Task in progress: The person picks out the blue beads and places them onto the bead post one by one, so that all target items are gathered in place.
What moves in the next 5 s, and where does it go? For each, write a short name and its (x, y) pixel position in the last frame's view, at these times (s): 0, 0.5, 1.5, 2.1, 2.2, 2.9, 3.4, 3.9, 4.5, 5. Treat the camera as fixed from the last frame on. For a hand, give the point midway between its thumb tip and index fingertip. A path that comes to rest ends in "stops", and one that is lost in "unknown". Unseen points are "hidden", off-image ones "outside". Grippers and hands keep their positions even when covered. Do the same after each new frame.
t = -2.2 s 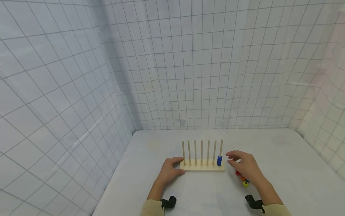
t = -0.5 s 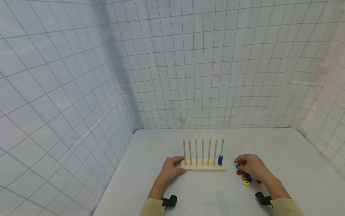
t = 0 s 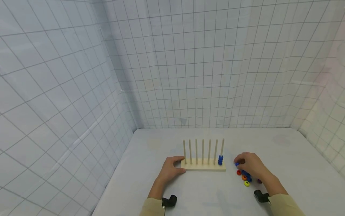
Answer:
blue bead: (237, 164) (237, 164) (236, 161) (237, 156) (237, 155) (235, 152) (235, 149) (234, 145) (233, 142) (230, 140)
right hand: (230, 165) (229, 165) (228, 162) (228, 156) (228, 156) (227, 153) (226, 151) (225, 147) (224, 141) (222, 140)

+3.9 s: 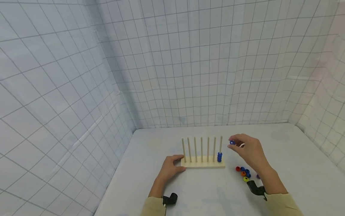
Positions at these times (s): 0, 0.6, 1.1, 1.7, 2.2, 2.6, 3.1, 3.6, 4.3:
blue bead: (232, 142) (231, 139) (228, 137) (224, 136) (222, 136) stops
right hand: (223, 144) (222, 139) (220, 138) (217, 137) stops

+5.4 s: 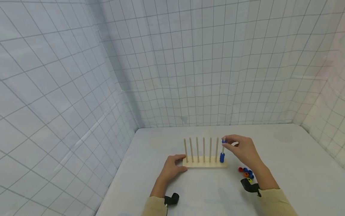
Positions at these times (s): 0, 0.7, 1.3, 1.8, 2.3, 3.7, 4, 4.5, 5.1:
blue bead: (224, 142) (224, 143) (223, 145) (223, 147) (223, 148) (222, 152) stops
right hand: (217, 141) (217, 143) (216, 146) (216, 148) (216, 150) (216, 153) (220, 150) (229, 155) (236, 164)

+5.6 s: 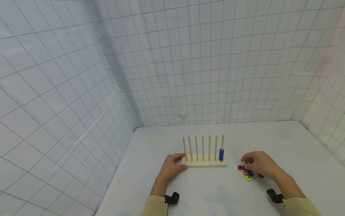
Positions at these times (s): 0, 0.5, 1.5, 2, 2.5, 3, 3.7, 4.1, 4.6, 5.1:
blue bead: (244, 167) (244, 165) (243, 161) (241, 156) (239, 152) (237, 149) (235, 143) (233, 140) (230, 136) (226, 135)
right hand: (237, 165) (237, 165) (235, 162) (233, 158) (231, 153) (229, 150) (227, 144) (226, 140) (223, 137) (219, 135)

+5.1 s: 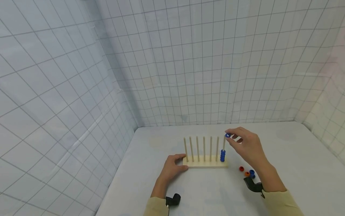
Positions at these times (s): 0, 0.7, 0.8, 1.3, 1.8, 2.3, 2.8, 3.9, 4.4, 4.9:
blue bead: (227, 136) (225, 136) (225, 136) (225, 136) (225, 137) (225, 138) (225, 140) (224, 142) stops
right hand: (221, 136) (218, 136) (218, 136) (218, 137) (218, 137) (218, 139) (218, 140) (217, 143) (217, 145) (218, 145)

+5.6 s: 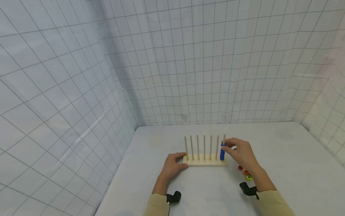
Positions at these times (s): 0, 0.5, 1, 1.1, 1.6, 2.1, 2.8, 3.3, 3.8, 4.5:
right hand: (217, 145) (217, 147) (218, 148) (217, 148) (223, 149) (233, 156) (243, 168) (246, 174) stops

